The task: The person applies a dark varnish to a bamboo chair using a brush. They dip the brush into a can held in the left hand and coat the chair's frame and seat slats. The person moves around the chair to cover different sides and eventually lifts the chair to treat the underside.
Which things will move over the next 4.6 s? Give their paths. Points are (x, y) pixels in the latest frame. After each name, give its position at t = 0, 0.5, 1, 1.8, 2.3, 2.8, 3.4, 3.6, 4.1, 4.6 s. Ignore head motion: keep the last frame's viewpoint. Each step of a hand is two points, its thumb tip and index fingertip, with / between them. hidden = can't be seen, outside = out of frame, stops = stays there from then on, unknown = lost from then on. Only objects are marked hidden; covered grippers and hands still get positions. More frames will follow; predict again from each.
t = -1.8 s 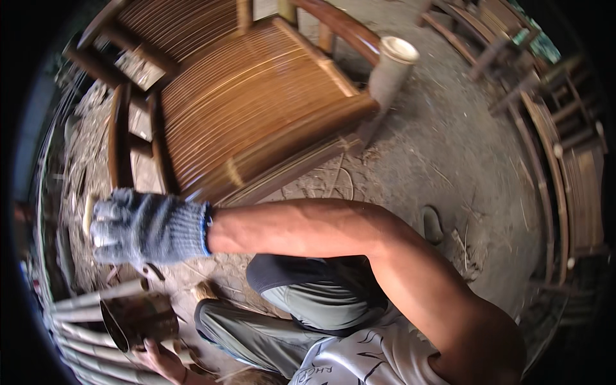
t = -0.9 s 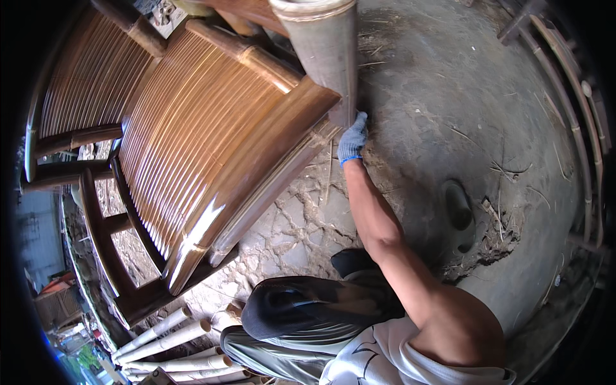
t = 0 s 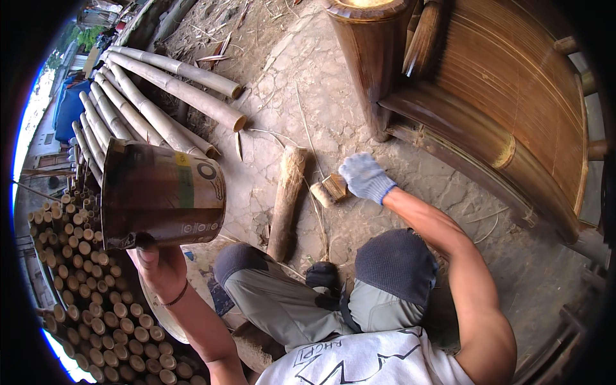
open varnish can: (162, 194) (189, 150) (237, 123) (381, 174) (444, 193) (449, 209) (412, 192) (416, 195) (431, 199) (432, 202)
wooden-handled paintbrush: (333, 188) (525, 349) (499, 370) (535, 341) (503, 340) (524, 303) (580, 296) hidden hidden hidden
left hand: (139, 254)/(130, 207) (172, 188)/(163, 152) (213, 157)/(195, 125) (371, 226)/(343, 148) (432, 244)/(429, 172) (439, 259)/(435, 187) (409, 245)/(391, 172) (412, 251)/(396, 173) (423, 261)/(417, 169) (422, 262)/(419, 175)
right hand: (347, 175)/(347, 170) (506, 352)/(506, 354) (498, 376)/(498, 378) (513, 349)/(519, 333) (490, 327)/(496, 327) (519, 299)/(521, 284) (575, 270)/(585, 267) unknown

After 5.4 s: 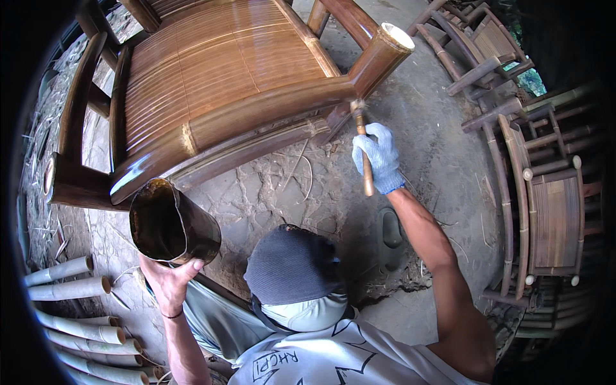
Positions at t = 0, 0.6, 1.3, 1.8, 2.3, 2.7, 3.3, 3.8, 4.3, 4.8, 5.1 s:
open varnish can: (174, 224) (172, 229) (164, 225) (161, 222) (164, 216) (225, 207) (241, 207) (239, 208) (166, 277) (104, 329) (101, 333)
wooden-handled paintbrush: (362, 140) (354, 138) (422, 90) (396, 122) (347, 154) (329, 142) (236, 195) (237, 196) (224, 191) (305, 144) (235, 176)
left hand: (201, 260)/(156, 225) (197, 266)/(151, 230) (180, 259)/(140, 221) (174, 255)/(135, 213) (179, 243)/(141, 221) (264, 240)/(195, 199) (278, 234)/(203, 200) (278, 235)/(202, 201) (215, 299)/(149, 277) (119, 357)/(92, 348) (114, 361)/(93, 352)
right hand: (352, 146)/(354, 144) (354, 144)/(347, 130) (418, 94)/(411, 81) (418, 117)/(407, 109) (353, 150)/(353, 150) (347, 138)/(345, 113) (234, 211)/(232, 188) (235, 210)/(230, 188) (237, 179)/(233, 173) (308, 140)/(308, 133) (237, 168)/(228, 160)

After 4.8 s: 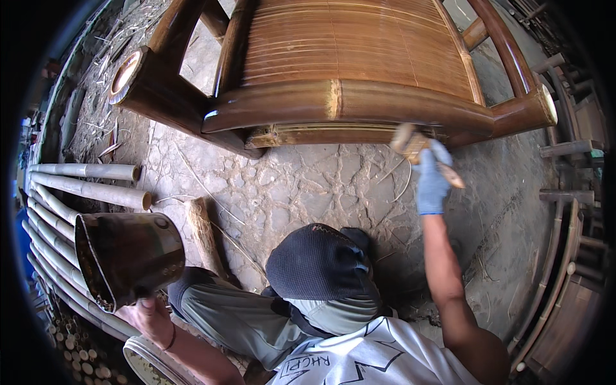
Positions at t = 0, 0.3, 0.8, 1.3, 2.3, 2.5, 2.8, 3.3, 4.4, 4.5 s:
open varnish can: (130, 258) (123, 260) (120, 263) (116, 236) (113, 244) (110, 229) (114, 220) (119, 230) (107, 176) (102, 179)
wooden-handled paintbrush: (422, 152) (346, 152) (292, 168) (430, 166) (333, 192) (401, 183) (428, 172) (410, 175) (446, 171) (440, 170)
left hand: (139, 297)/(105, 271) (129, 298)/(104, 274) (124, 304)/(100, 277) (108, 258)/(100, 243) (111, 266)/(100, 250) (102, 258)/(91, 240) (106, 254)/(95, 228) (112, 264)/(99, 237) (83, 211)/(85, 183) (78, 212)/(81, 185)
right hand: (428, 151)/(427, 142) (350, 145)/(346, 134) (284, 168)/(288, 160) (445, 168)/(435, 161) (330, 195)/(330, 183) (397, 196)/(397, 184) (429, 180)/(429, 167) (419, 174)/(417, 164) (454, 173)/(454, 170) (445, 171)/(447, 169)

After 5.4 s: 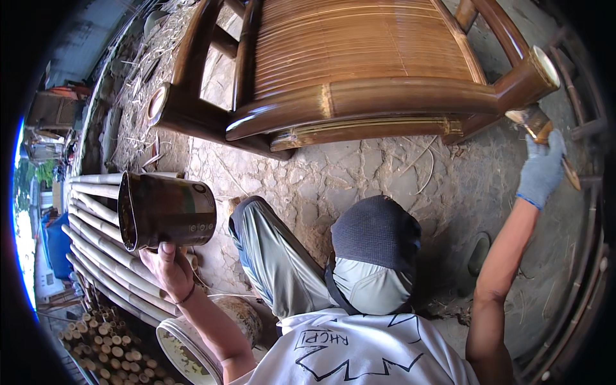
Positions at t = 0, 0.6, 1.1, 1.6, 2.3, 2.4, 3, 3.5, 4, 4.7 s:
open varnish can: (167, 212) (155, 214) (149, 216) (130, 187) (51, 190) hidden hidden hidden hidden hidden
wooden-handled paintbrush: (541, 133) (274, 133) (359, 131) (497, 152) (569, 117) (583, 110) (514, 14) (543, 53) (567, 59) outside
left hand: (163, 245)/(144, 217) (160, 244)/(145, 219) (149, 241)/(141, 226) (124, 213)/(117, 196) unknown
right hand: (551, 136)/(553, 129) (276, 134)/(276, 124) (353, 136)/(358, 125) (492, 161)/(497, 151) (572, 130)/(563, 106) (583, 116)/(575, 93) (517, 18)/(516, 26) (543, 50)/(536, 48) unknown

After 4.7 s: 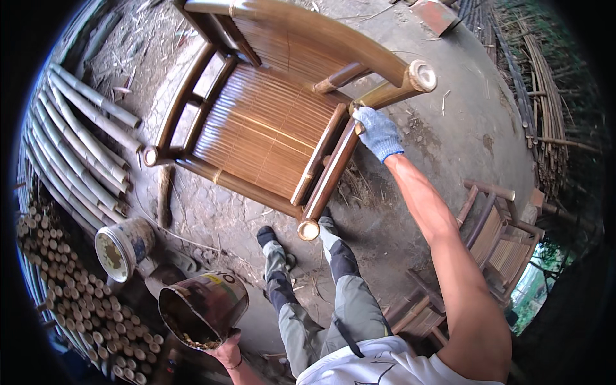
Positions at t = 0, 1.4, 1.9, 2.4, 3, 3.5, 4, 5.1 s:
open varnish can: (203, 308) (246, 348) (286, 361) (384, 377) (402, 383) (432, 352) (438, 342) (331, 330)
wooden-handled paintbrush: (357, 121) (289, 193) (413, 233) (468, 381) outside (469, 358) (474, 345) (327, 37)
left hand: (237, 332)/(192, 312) (278, 356)/(248, 353) (324, 357)/(268, 363) (401, 374)/outside (420, 374)/outside (451, 341)/(397, 371) (457, 334)/(402, 358) (375, 306)/(340, 363)
right hand: (360, 124)/(355, 114) (290, 201)/(296, 192) (422, 229)/(419, 222) (476, 383)/(486, 373) outside/(491, 384) (449, 362)/(455, 360) (455, 348)/(460, 348) (346, 52)/(335, 49)

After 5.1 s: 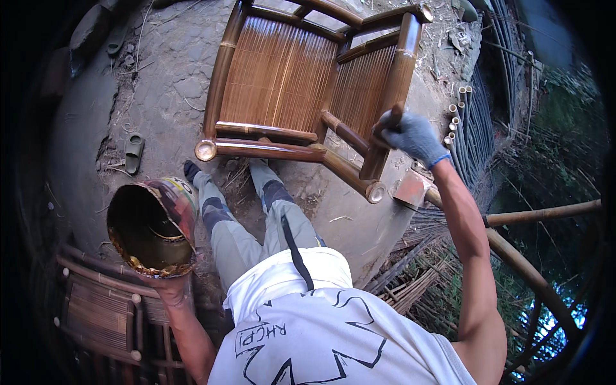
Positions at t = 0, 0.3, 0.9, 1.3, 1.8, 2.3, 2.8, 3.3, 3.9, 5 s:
open varnish can: (153, 227) (150, 228) (156, 252) (153, 258) (116, 236) (114, 258) (128, 263) (155, 286) (179, 292) (198, 320)
wooden-handled paintbrush: (390, 123) (373, 147) (419, 12) (407, 111) (416, 196) (389, 216) (403, 187) (352, 196) (362, 298) (217, 346)
left hand: (194, 251)/(135, 262) (199, 249)/(132, 265) (193, 267)/(147, 261) (184, 275)/(144, 265) (150, 258)/(107, 230) (144, 284)/(112, 247) (161, 289)/(119, 256) (187, 307)/(149, 272) (195, 312)/(153, 278) (207, 332)/(178, 308)
right hand: (382, 138)/(381, 129) (373, 153)/(372, 146) (413, 15)/(416, 12) (404, 114)/(400, 106) (414, 193)/(416, 187) (383, 213)/(389, 206) (412, 188)/(407, 190) (351, 198)/(357, 190) (372, 308)/(379, 292) (205, 337)/(215, 341)

